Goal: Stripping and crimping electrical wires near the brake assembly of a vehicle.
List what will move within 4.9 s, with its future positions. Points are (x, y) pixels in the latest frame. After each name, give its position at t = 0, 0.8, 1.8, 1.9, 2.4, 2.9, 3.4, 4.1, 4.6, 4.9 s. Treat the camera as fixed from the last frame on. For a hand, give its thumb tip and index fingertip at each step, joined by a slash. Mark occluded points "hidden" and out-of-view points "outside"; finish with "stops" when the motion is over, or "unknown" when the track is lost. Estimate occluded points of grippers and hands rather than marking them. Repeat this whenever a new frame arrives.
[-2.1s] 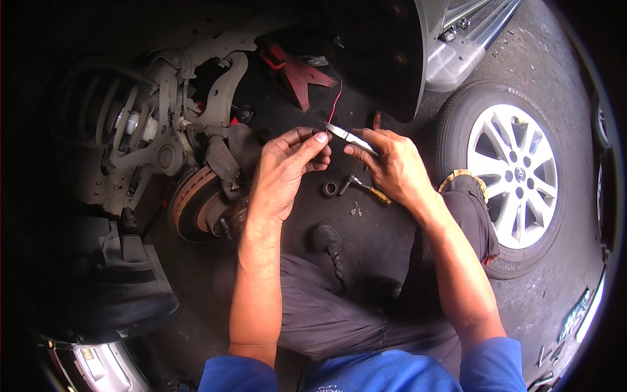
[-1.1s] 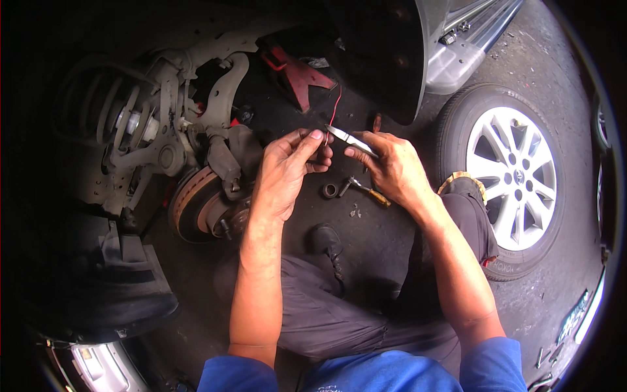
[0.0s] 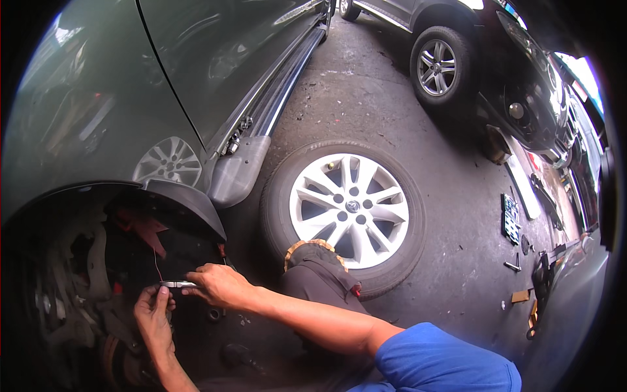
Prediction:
metal side-cutting pliers: (184, 284) (183, 278) (180, 277) (180, 277) (181, 278) (185, 269) (182, 269) (181, 273) (178, 279) (195, 270)
thin red electrical wire: (160, 275) (141, 283) (153, 284) (153, 284) (159, 283) (179, 287) (179, 286) (178, 289) (172, 294) (165, 270)
left hand: (164, 286)/(166, 287) (157, 286)/(157, 283) (171, 286)/(170, 285) (171, 286)/(170, 285) (146, 285)/(140, 279) (177, 293)/(177, 291) (177, 293)/(176, 291) (179, 296)/(178, 294) (172, 299)/(172, 299) (166, 277)/(168, 276)
right hand: (186, 292)/(194, 282) (184, 287)/(189, 276) (185, 290)/(184, 277) (186, 291)/(183, 276) (190, 291)/(189, 276) (191, 284)/(193, 272) (189, 285)/(190, 270) (189, 288)/(189, 273) (185, 290)/(184, 276) (197, 281)/(194, 269)

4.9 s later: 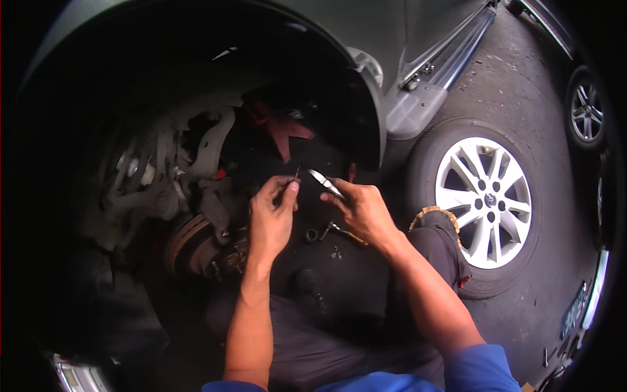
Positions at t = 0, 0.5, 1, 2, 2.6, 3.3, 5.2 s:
metal side-cutting pliers: (329, 186) (321, 190) (319, 188) (315, 190) (317, 187) (323, 184) (362, 186)
thin red electrical wire: (297, 174) (299, 179) (298, 179) (295, 180) (296, 178) (302, 169) (336, 210)
left hand: (296, 182)/(297, 182) (299, 183)/(299, 184) (298, 184)/(297, 185) (295, 183)/(294, 185) (297, 183)/(300, 186) (282, 179)/(302, 172) (303, 199)/(309, 215)
right hand: (327, 199)/(328, 185) (320, 201)/(318, 176) (320, 200)/(318, 174) (321, 201)/(315, 174) (320, 198)/(317, 172) (324, 193)/(322, 173) (330, 191)/(336, 197)

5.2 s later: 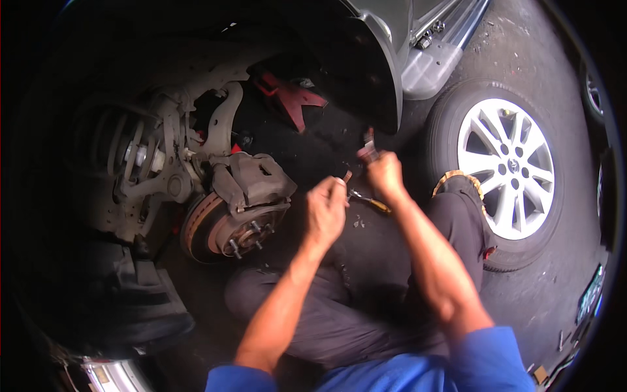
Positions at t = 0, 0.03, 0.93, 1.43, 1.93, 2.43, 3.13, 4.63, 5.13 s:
metal side-cutting pliers: (372, 153) (372, 146) (342, 142) (340, 142) (349, 136) (342, 138) (349, 135) (353, 134) (355, 133)
thin red electrical wire: (346, 180) (340, 186) (323, 166) (313, 166) (325, 163) (323, 168) (320, 163) (317, 157) (320, 163)
left hand: (310, 172)/(318, 188) (318, 177)/(325, 195) (320, 170)/(320, 171) (286, 160)/(299, 164) (315, 173)/(316, 167) (316, 178)/(316, 168) (311, 172)/(312, 158) (310, 165)/(309, 158) (310, 169)/(321, 172)
right hand: (339, 160)/(346, 166) (347, 154)/(354, 161) (328, 158)/(331, 160) (326, 157)/(329, 160) (331, 152)/(334, 157) (330, 154)/(333, 160) (332, 149)/(336, 155) (331, 148)/(334, 149) (333, 146)/(336, 148)

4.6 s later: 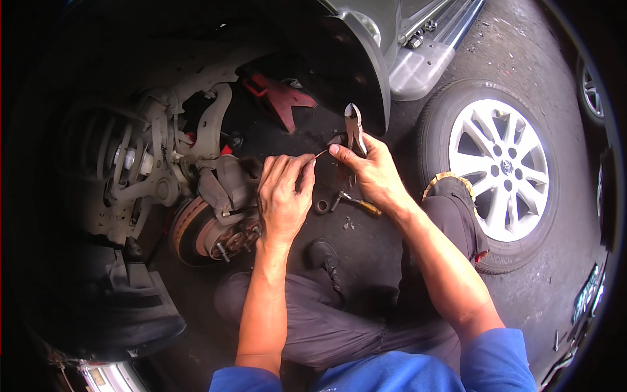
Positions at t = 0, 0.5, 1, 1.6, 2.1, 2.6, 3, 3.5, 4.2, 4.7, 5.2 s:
metal side-cutting pliers: (356, 133) (357, 132) (342, 147) (327, 158) (328, 158) (324, 158) (322, 156) (322, 157) (322, 157) (323, 156) (330, 154)
thin red electrical wire: (317, 156) (321, 162) (303, 148) (302, 145) (304, 147) (301, 147) (298, 146) (300, 147) (299, 149) (297, 151) (300, 155)
left hand: (310, 163)/(309, 157) (310, 168)/(321, 171) (301, 160)/(298, 158) (297, 159)/(295, 151) (298, 159)/(296, 154) (298, 158)/(293, 152) (295, 157)/(289, 152) (295, 156)/(290, 152) (298, 161)/(295, 158) (298, 160)/(295, 158) (269, 149)/(279, 135)
right hand: (332, 147)/(335, 148) (335, 145)/(338, 147) (334, 158)/(342, 148) (327, 170)/(325, 142) (335, 170)/(326, 141) (340, 170)/(324, 137) (339, 171)/(322, 138) (339, 173)/(321, 138) (337, 172)/(322, 139) (329, 168)/(322, 142) (334, 166)/(330, 144)

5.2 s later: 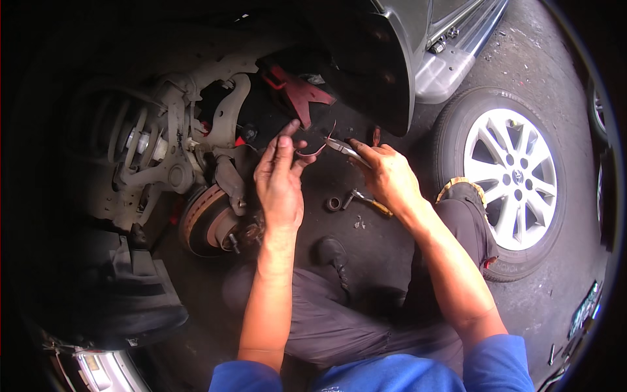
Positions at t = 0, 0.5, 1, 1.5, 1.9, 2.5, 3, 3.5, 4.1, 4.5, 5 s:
metal side-cutting pliers: (349, 151) (349, 148) (343, 150) (344, 150) (344, 150) (345, 150) (330, 168) (333, 174) (335, 174) (386, 131) (358, 144)
thin red electrical wire: (320, 149) (325, 144) (321, 139) (321, 139) (320, 141) (322, 136) (305, 154) (313, 159) (315, 161) (348, 180) (340, 163)
left hand: (292, 140)/(301, 127) (327, 155)/(320, 144) (316, 145)/(323, 145) (316, 147)/(319, 143) (313, 149)/(312, 153) (316, 141)/(319, 138) (301, 154)/(309, 165) (308, 160)/(315, 171) (312, 161)/(322, 171) (339, 180)/(346, 192) (338, 168)/(342, 181)
right hand: (353, 163)/(350, 141) (356, 162)/(352, 139) (352, 162)/(345, 135) (349, 162)/(343, 135) (350, 161)/(347, 138) (355, 161)/(350, 138) (334, 175)/(333, 162) (329, 181)/(334, 177) (335, 180)/(337, 172) (377, 146)/(376, 147) (347, 160)/(348, 163)

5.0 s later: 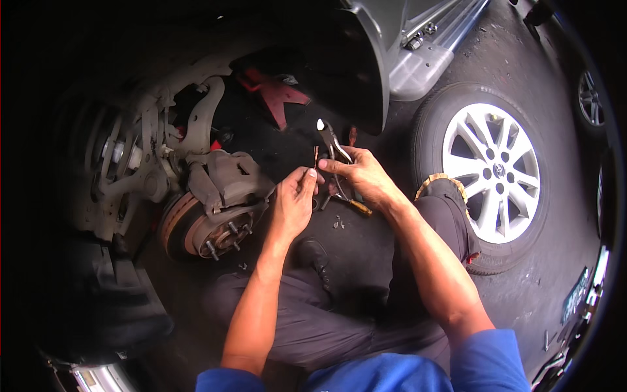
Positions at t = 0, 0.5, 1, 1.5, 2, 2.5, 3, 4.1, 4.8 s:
metal side-cutting pliers: (333, 145) (347, 133) (348, 131) (353, 126) (358, 122) (356, 121) (354, 128) (346, 143) (334, 153)
thin red electrical wire: (315, 165) (321, 164) (321, 162) (324, 164) (322, 157) (325, 159) (321, 165) (308, 161) (303, 160)
left hand: (313, 170)/(318, 182) (315, 173)/(312, 164) (312, 166)/(319, 163) (308, 162)/(325, 169) (309, 159)/(316, 168) (318, 173)/(321, 167) (313, 165)/(326, 169) (303, 168)/(305, 167) (299, 162)/(296, 164)
right hand: (322, 161)/(324, 164) (332, 151)/(333, 155) (328, 152)/(330, 151) (333, 147)/(332, 148) (336, 142)/(338, 145) (333, 144)/(333, 145) (329, 150)/(328, 146) (321, 157)/(331, 148) (320, 162)/(329, 154)

